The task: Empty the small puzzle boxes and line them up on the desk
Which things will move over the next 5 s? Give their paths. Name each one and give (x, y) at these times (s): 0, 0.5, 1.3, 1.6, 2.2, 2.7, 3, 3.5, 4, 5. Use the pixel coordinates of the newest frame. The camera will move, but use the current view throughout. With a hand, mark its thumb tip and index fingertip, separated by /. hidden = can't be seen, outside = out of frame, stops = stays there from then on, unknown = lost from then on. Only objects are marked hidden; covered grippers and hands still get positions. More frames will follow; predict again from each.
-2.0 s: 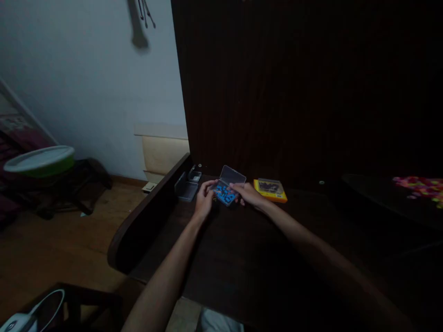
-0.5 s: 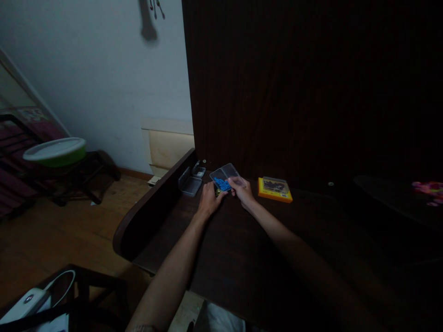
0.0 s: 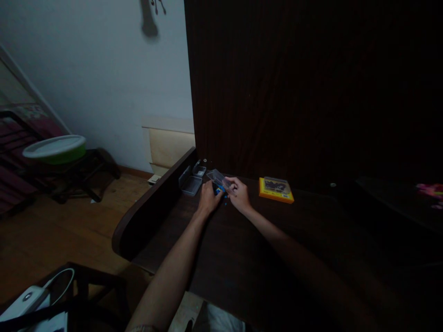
clear plastic hinged box: (219, 181) (221, 178) (221, 189) (224, 180) (242, 176) (233, 174) (223, 172) stops
clear plastic hinged box: (277, 184) (277, 184) (277, 184) (277, 184) (277, 184) (277, 184) (277, 184) (277, 184) (274, 184) (269, 210)
blue puzzle pieces: (220, 191) (230, 201) stops
left hand: (221, 191)/(218, 184) (221, 194)/(220, 182) (227, 196)/(222, 189) (228, 199)/(221, 183) (239, 206)/(231, 188) (233, 197)/(235, 194) (230, 190)/(228, 187) (227, 188)/(224, 181) (235, 203)/(229, 186) (241, 207)/(240, 190)
right hand: (222, 185)/(223, 181) (229, 183)/(228, 177) (222, 191)/(223, 186) (230, 183)/(231, 179) (246, 178)/(246, 180) (237, 177)/(236, 180) (230, 176)/(230, 176) (229, 177)/(230, 174) (274, 186)/(271, 182) (274, 220)/(263, 201)

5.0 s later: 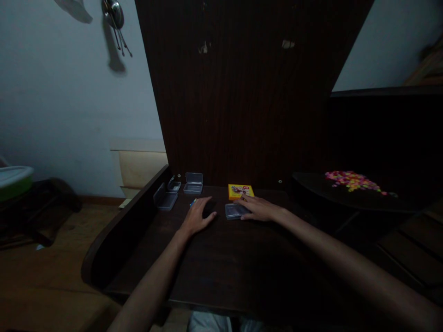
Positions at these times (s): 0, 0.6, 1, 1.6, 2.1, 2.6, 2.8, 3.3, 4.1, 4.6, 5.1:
clear plastic hinged box: (236, 210) (222, 218) (218, 215) (218, 214) (225, 209) (214, 198) (214, 196) (210, 195) (214, 186) (215, 186) (204, 188)
left hand: (215, 213)/(212, 198) (224, 227)/(223, 209) (220, 224)/(220, 206) (222, 224)/(221, 206) (221, 216)/(218, 200) (203, 199)/(202, 194) (201, 196)/(201, 192) (196, 194)/(197, 190) (210, 211)/(203, 198) (207, 205)/(209, 204) (205, 202)/(198, 189)
right hand: (242, 219)/(233, 204) (229, 226)/(220, 215) (226, 222)/(216, 215) (225, 220)/(217, 214) (227, 201)/(221, 197) (224, 182)/(221, 189) (213, 190)/(214, 195) (212, 193)/(210, 198) (215, 185)/(217, 190) (217, 184)/(218, 189) (208, 189)/(208, 193)

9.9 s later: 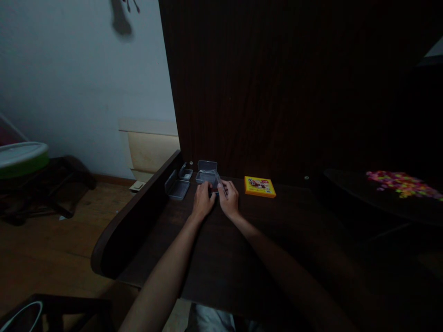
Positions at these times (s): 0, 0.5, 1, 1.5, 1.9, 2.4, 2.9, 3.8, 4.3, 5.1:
clear plastic hinged box: (215, 183) (214, 183) (215, 183) (214, 184) (214, 184) (213, 183) (213, 183) (213, 181) (221, 179) (230, 177)
left hand: (212, 193)/(213, 190) (212, 192)/(211, 190) (212, 193)/(211, 190) (213, 193)/(212, 191) (213, 193)/(212, 191) (213, 192)/(211, 192) (212, 192)/(211, 192) (213, 193)/(211, 194) (221, 207)/(213, 190) (220, 198)/(218, 194)

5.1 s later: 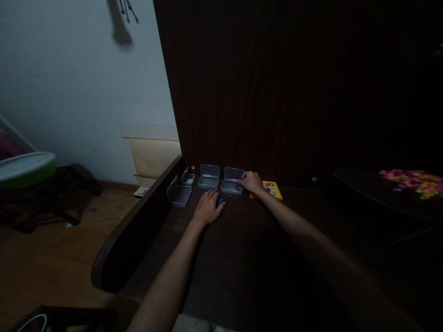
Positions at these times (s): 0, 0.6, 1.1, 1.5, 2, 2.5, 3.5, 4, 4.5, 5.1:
yellow puzzle box: (270, 190) (270, 190) (263, 190) (268, 195) (268, 213) (270, 221) (274, 207) (277, 209) (281, 216) (255, 202)
green puzzle pieces: hidden hidden hidden hidden hidden hidden (257, 208) (256, 209) (255, 210) (229, 199)
left hand: (224, 203)/(222, 198) (223, 203)/(224, 199) (221, 202)/(222, 202) (210, 191)/(211, 189) (195, 186)/(207, 191) (222, 206)/(217, 190) (200, 185)/(210, 187) (223, 207)/(221, 194) (222, 204)/(221, 196) (226, 209)/(218, 187)
right hand: (236, 182)/(240, 180) (236, 177)/(244, 177) (256, 191)/(256, 181) (260, 204)/(256, 185) (259, 218)/(254, 191) (259, 208)/(257, 195) (272, 209)/(269, 197) (269, 207)/(270, 205) (269, 209)/(271, 209) unknown

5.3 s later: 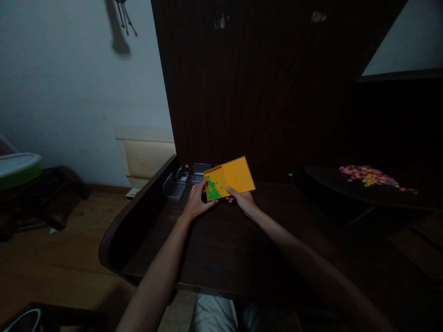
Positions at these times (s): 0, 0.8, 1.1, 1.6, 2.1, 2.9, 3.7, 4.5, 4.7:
yellow puzzle box: (228, 179) (224, 179) (223, 178) (222, 179) (220, 179) (215, 187) (224, 178) (253, 190) (252, 187)
green puzzle pieces: (213, 190) (210, 192) (210, 191) (210, 193) (209, 193) (207, 195) stops
left hand: (216, 201)/(207, 180) (212, 198)/(208, 185) stops
right hand: (223, 187)/(224, 190) (220, 188)/(223, 194) (219, 189)/(222, 193) (218, 189)/(219, 191) (216, 190)/(217, 186) (213, 195)/(211, 190) (231, 184)/(232, 185) (258, 188)/(259, 187) (257, 185)/(257, 185)

